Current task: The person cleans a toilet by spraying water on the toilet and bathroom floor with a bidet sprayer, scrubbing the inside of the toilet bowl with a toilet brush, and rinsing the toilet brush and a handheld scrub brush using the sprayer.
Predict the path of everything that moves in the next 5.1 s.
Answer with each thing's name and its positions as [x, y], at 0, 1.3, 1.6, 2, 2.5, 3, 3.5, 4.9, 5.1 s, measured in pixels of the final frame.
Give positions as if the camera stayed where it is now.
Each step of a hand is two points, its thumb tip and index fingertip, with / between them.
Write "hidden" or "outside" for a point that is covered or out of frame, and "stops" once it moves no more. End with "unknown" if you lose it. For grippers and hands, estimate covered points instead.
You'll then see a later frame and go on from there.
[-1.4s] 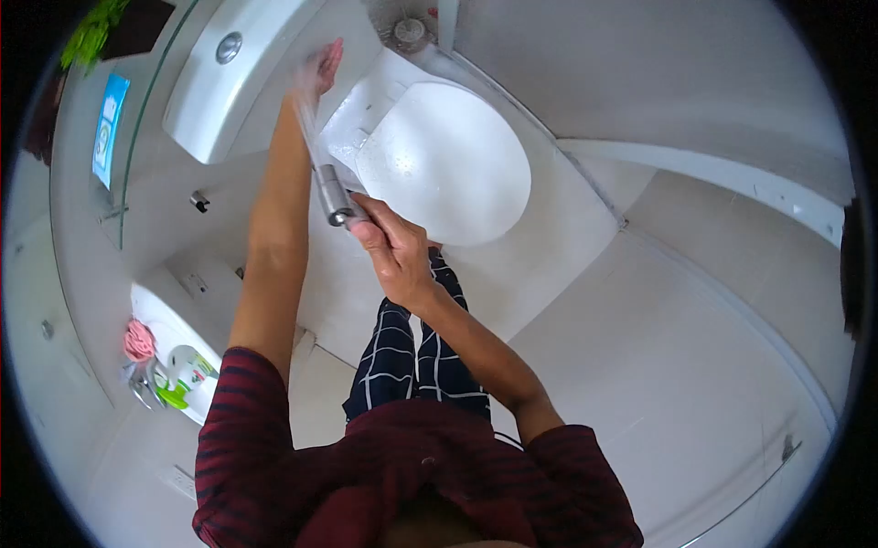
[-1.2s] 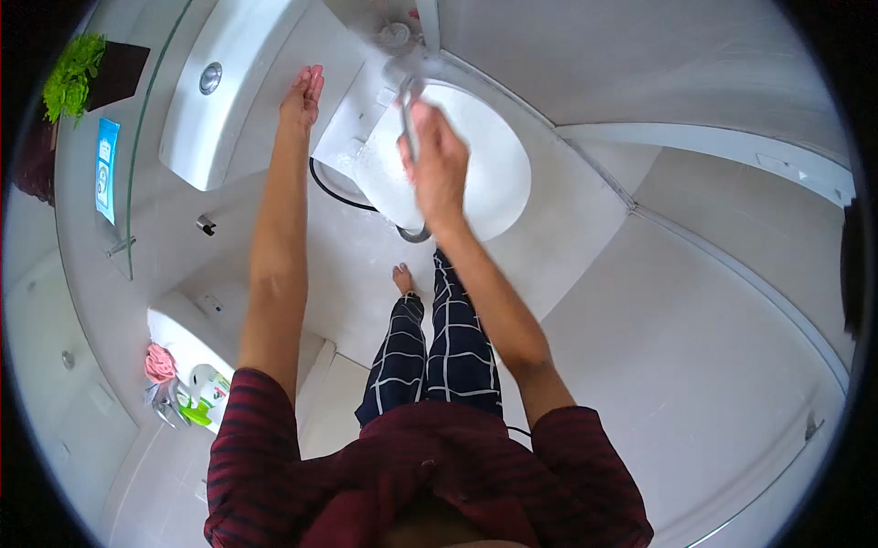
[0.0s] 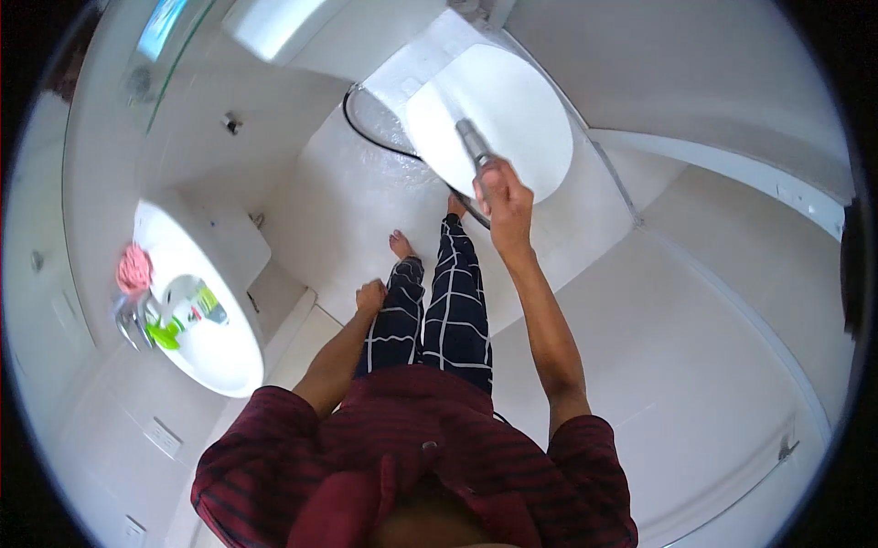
chrome bidet sprayer: [479, 151] [306, 289] [313, 362] [296, 403] [287, 421] [281, 418] [291, 407] [412, 408] [424, 403]
left hand: [391, 289]/[386, 285] [434, 373]/[430, 368] [450, 373]/[444, 367] [454, 369]/[449, 363] [435, 394]/[431, 389] [415, 401]/[412, 394] [373, 398]/[369, 393] [474, 385]/[473, 383] [472, 386]/[472, 385]
right hand: [482, 175]/[473, 159] [299, 294]/[310, 284] [312, 367]/[317, 355] [292, 410]/[299, 397] [283, 426]/[293, 417] [277, 424]/[287, 414] [286, 412]/[296, 404] [404, 411]/[414, 404] [415, 407]/[423, 396]

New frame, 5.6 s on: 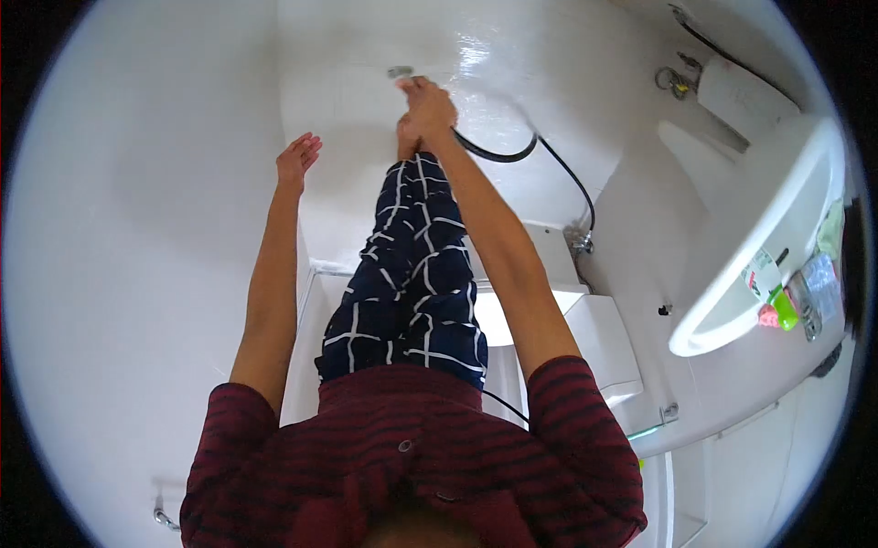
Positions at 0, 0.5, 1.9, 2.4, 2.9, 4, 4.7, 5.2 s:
chrome bidet sprayer: [405, 78] [514, 40] [550, 149] [559, 177] [445, 236] [325, 271] [337, 225] [331, 236]
left hand: [307, 138]/[311, 133] [308, 165]/[313, 162] [459, 142]/[473, 126] [532, 142]/[539, 139] [450, 239]/[478, 243] [341, 256]/[344, 254] [386, 224]/[396, 218] [399, 234]/[404, 230]
right hand: [396, 79]/[409, 83] [504, 44]/[518, 41] [550, 156]/[549, 145] [553, 172]/[564, 176] [445, 235]/[453, 230] [316, 291]/[318, 279] [326, 230]/[339, 224] [318, 240]/[332, 235]

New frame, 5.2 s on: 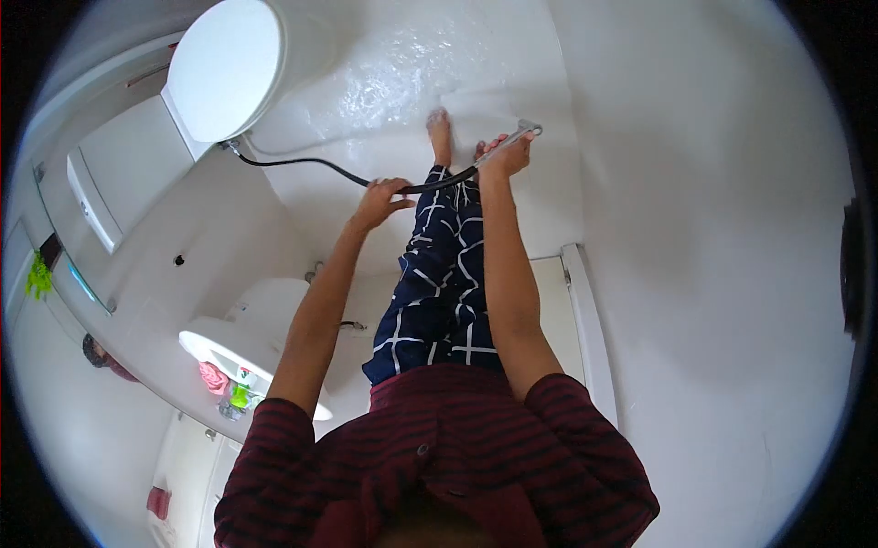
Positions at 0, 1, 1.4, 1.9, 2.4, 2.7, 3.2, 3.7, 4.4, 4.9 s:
chrome bidet sprayer: [512, 138] [572, 185] [568, 175] [603, 173] [605, 172] [605, 157] [583, 121] [568, 116] [327, 125] [206, 159]
left hand: [411, 201]/[408, 192] [312, 204]/[311, 192] [272, 175]/[271, 166] [321, 198]/[322, 185] [339, 213]/[339, 203] [336, 217]/[338, 207] [336, 221]/[344, 211] [341, 223]/[346, 211] [334, 213]/[358, 210] [216, 174]/[232, 182]
right hand: [532, 136]/[512, 131] [584, 185]/[578, 167] [562, 188]/[568, 161] [612, 187]/[603, 147] [619, 188]/[607, 150] [619, 173]/[601, 137] [606, 129]/[571, 103] [598, 121]/[561, 98] [329, 126]/[331, 113] [222, 87]/[219, 85]

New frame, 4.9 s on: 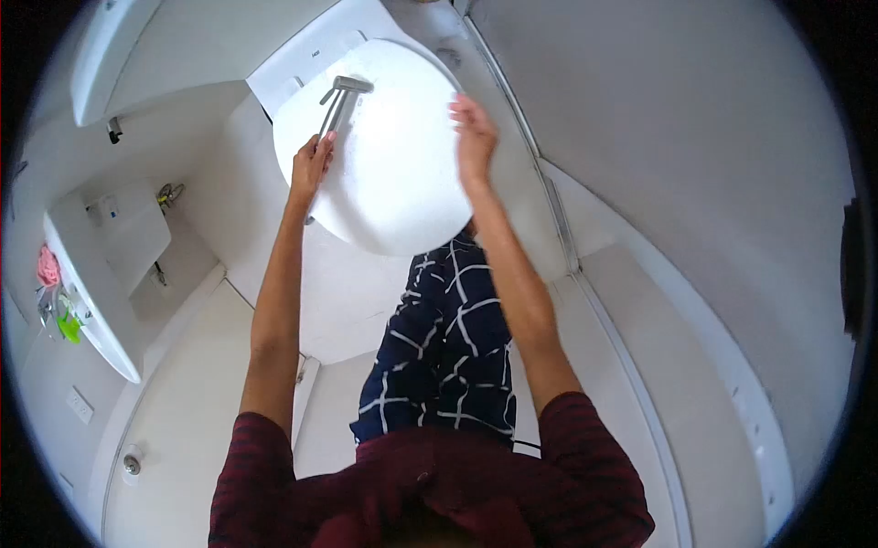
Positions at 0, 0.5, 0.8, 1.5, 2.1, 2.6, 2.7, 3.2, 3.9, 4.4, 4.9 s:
chrome bidet sprayer: [336, 104] [321, 117] [316, 132] [320, 134] [319, 141] [312, 155] [310, 160] [346, 104] [534, 277] [549, 308] [541, 331]
small round drain plug: hidden hidden hidden hidden [429, 39] [425, 42] [424, 40] [489, 76] stops
left hand: [331, 134]/[331, 156] [312, 130]/[313, 155] [313, 131]/[313, 158] [315, 127]/[316, 154] [314, 135]/[314, 159] [308, 149]/[306, 162] [305, 154]/[301, 166] [317, 115]/[343, 136] [534, 285]/[509, 280] [549, 316]/[526, 304] [526, 328]/[519, 320]
right hand: [458, 111]/[454, 100] [448, 61]/[445, 53] [436, 41]/[433, 28] [435, 41]/[435, 38] [431, 39]/[435, 35] [428, 38]/[430, 35] [427, 37]/[429, 33] [476, 105]/[483, 100] [547, 251]/[544, 246] [556, 290]/[550, 276] [549, 341]/[548, 329]

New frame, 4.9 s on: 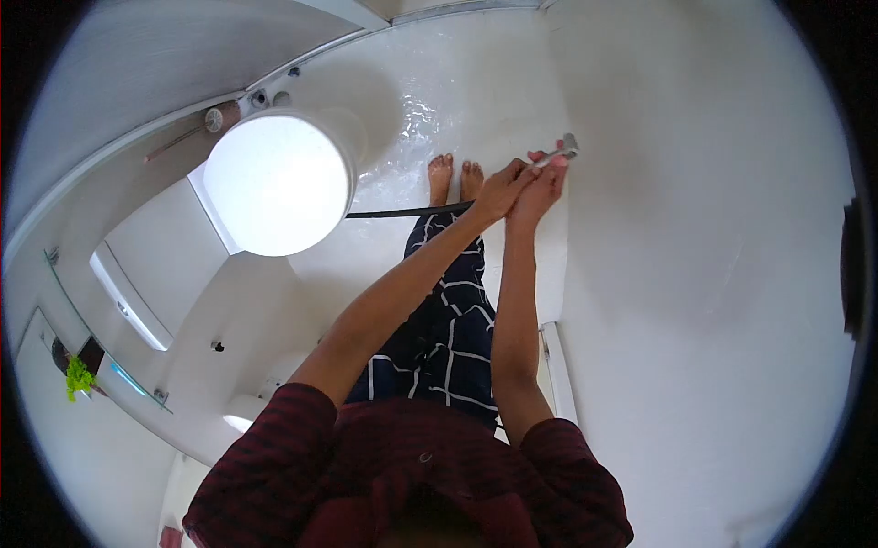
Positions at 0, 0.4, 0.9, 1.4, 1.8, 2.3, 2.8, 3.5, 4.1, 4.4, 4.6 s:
chrome bidet sprayer: [551, 156] [511, 165] [498, 160] [448, 139] [466, 149] [512, 195] [569, 258] [547, 254] [409, 207] [360, 247] [359, 310]
left hand: [531, 174]/[525, 171] [454, 128]/[460, 118] [378, 158]/[388, 149] [370, 271]/[377, 263] [374, 268]/[382, 265] [388, 272]/[395, 272] [412, 264]/[419, 259] [413, 284]/[420, 280] [390, 316]/[393, 309] [411, 319]/[406, 311] [449, 340]/[444, 337]
right hand: [563, 159]/[557, 144] [530, 160]/[513, 147] [520, 155]/[496, 144] [465, 125]/[440, 125] [481, 135]/[459, 131] [533, 186]/[515, 179] [590, 263]/[584, 247] [568, 249]/[550, 245] [409, 193]/[403, 200] [363, 253]/[366, 248] [363, 311]/[358, 302]

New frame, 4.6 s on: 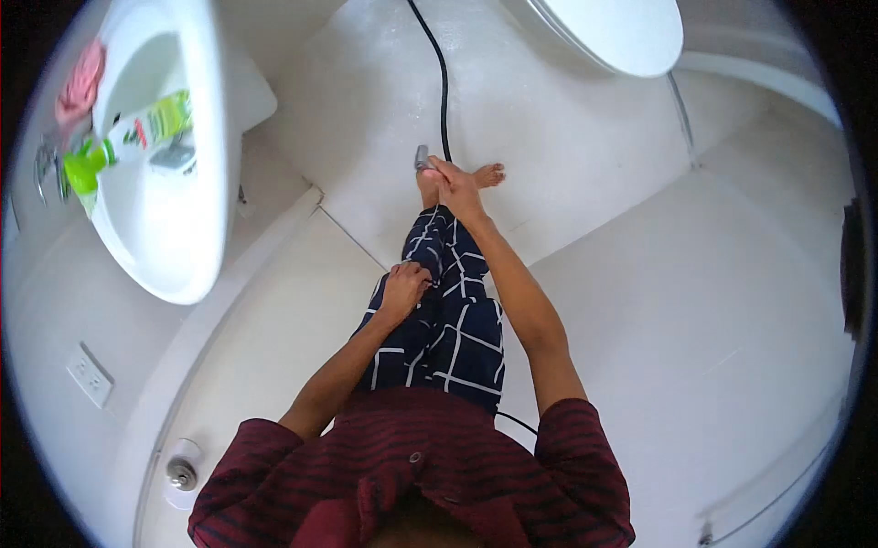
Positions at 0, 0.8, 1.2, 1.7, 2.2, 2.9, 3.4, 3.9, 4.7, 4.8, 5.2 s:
chrome bidet sprayer: [425, 163] [351, 80] [332, 65] [317, 45] [314, 45] [374, 196] [299, 201] [300, 155] [370, 202] [386, 179] [394, 122]
left hand: [434, 286]/[429, 274] [446, 291]/[441, 299] [448, 287]/[444, 296] [443, 286]/[442, 295] [446, 291]/[442, 301] [431, 287]/[421, 302] [438, 288]/[431, 298] stops
right hand: [431, 172]/[434, 157] [334, 106]/[335, 94] [320, 75]/[329, 60] [311, 51]/[319, 36] [310, 51]/[322, 38] [369, 202]/[376, 195] [296, 212]/[299, 201] [297, 165]/[298, 151] [363, 212]/[370, 206] [380, 190]/[388, 183] [384, 134]/[394, 119]

